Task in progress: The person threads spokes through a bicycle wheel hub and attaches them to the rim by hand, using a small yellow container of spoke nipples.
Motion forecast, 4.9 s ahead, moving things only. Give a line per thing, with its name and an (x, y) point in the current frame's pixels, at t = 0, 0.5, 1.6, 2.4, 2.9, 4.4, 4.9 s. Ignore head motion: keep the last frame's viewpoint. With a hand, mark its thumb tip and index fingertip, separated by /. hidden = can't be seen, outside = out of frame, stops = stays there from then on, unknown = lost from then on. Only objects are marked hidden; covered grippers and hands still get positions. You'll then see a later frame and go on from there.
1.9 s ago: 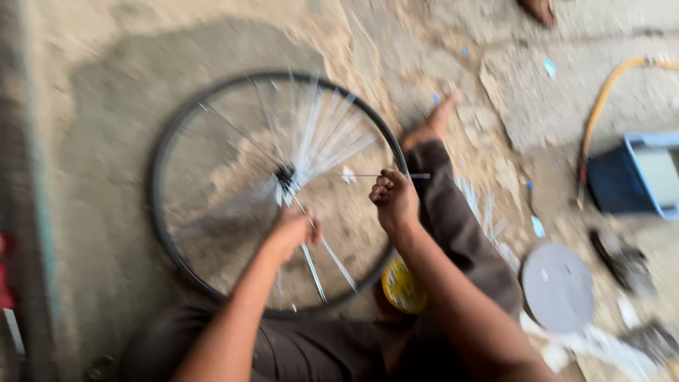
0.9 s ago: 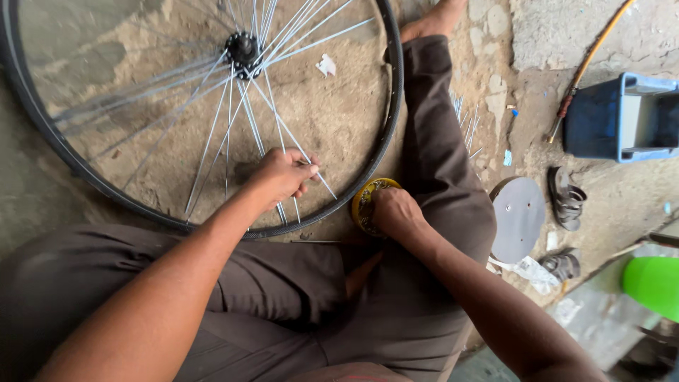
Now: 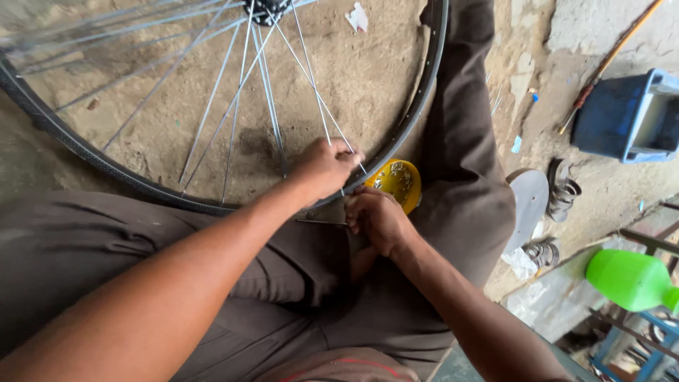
black bicycle wheel with spokes: (267, 5) (263, 29) (280, 20) (284, 15) (293, 8) (304, 17) (299, 12)
left hand: (361, 157)/(358, 157) (364, 143)/(362, 145) (396, 162)/(396, 168) (395, 170)/(394, 178) (398, 170)/(395, 180) (371, 174)/(359, 179) (371, 172)/(358, 179)
right hand: (355, 206)/(350, 198) (373, 197)/(367, 189) (403, 207)/(397, 195) (405, 199)/(414, 198) (404, 193)/(409, 186) (375, 195)/(375, 189) (387, 201)/(389, 196)

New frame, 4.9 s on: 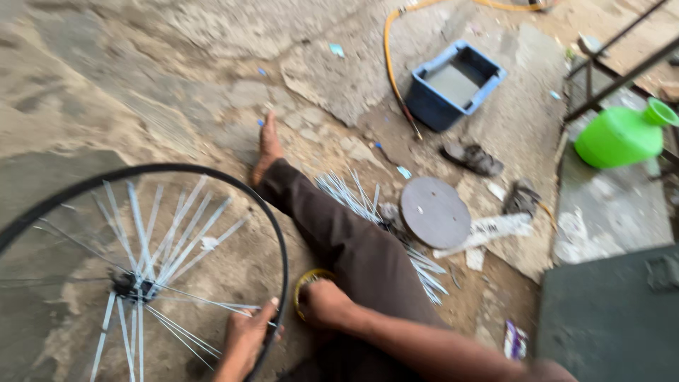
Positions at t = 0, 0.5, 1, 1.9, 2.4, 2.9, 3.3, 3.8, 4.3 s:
black bicycle wheel with spokes: (134, 286) (141, 289) (139, 294) (136, 297) (138, 302) (146, 297) (129, 295) (149, 292) (147, 291)
left hand: (274, 305)/(275, 316) (279, 307)/(281, 315) (254, 338)/(259, 344) (268, 314)/(265, 319) (271, 314)/(267, 321) (276, 313)/(273, 319) (275, 315)/(273, 318) (280, 314)/(270, 311) (277, 314)/(263, 311)
right hand: (304, 308)/(305, 303) (295, 286)/(292, 292) (300, 273)/(298, 279) (300, 333)/(300, 335) (300, 331)/(300, 334) (300, 328)/(300, 330) (282, 324)/(283, 324) (289, 323)/(291, 318) (279, 115)/(275, 127)

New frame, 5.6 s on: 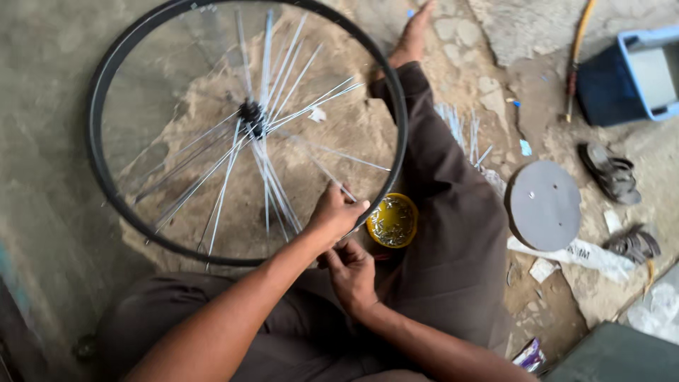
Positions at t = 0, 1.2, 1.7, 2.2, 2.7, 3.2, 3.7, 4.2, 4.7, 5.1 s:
black bicycle wheel with spokes: (253, 120) (245, 132) (247, 141) (250, 136) (251, 138) (254, 134) (247, 132) stops
left hand: (365, 203)/(350, 194) (332, 232)/(328, 229) (334, 228)/(322, 219) (335, 216)/(333, 215) (347, 223)/(332, 211) (346, 221)/(332, 212) (334, 215)/(328, 205) stops
right hand: (325, 250)/(325, 253) (345, 243)/(347, 240) (352, 242)/(350, 238) (355, 241)/(352, 238) (368, 231)/(361, 230) (365, 229)/(359, 228) (369, 235)/(367, 231) (363, 230)/(358, 226) (362, 234)/(358, 229) (355, 234)/(351, 230)

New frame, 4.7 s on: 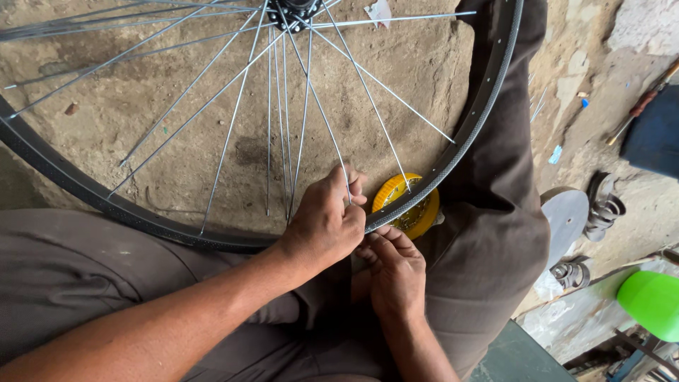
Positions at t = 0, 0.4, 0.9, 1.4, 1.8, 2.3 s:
black bicycle wheel with spokes: (294, 11) (292, 11) (296, 14) (300, 6) (297, 29) (297, 34)
left hand: (346, 204)/(354, 185) (352, 200)/(356, 185) (355, 204)/(355, 195) (369, 206)/(359, 185) (365, 208)/(356, 171) (361, 204)/(352, 169)
right hand: (376, 234)/(372, 225) (369, 232)/(364, 224) (370, 228)/(365, 222) (378, 239)/(375, 231) (382, 257)/(381, 253) (373, 252)/(381, 251)

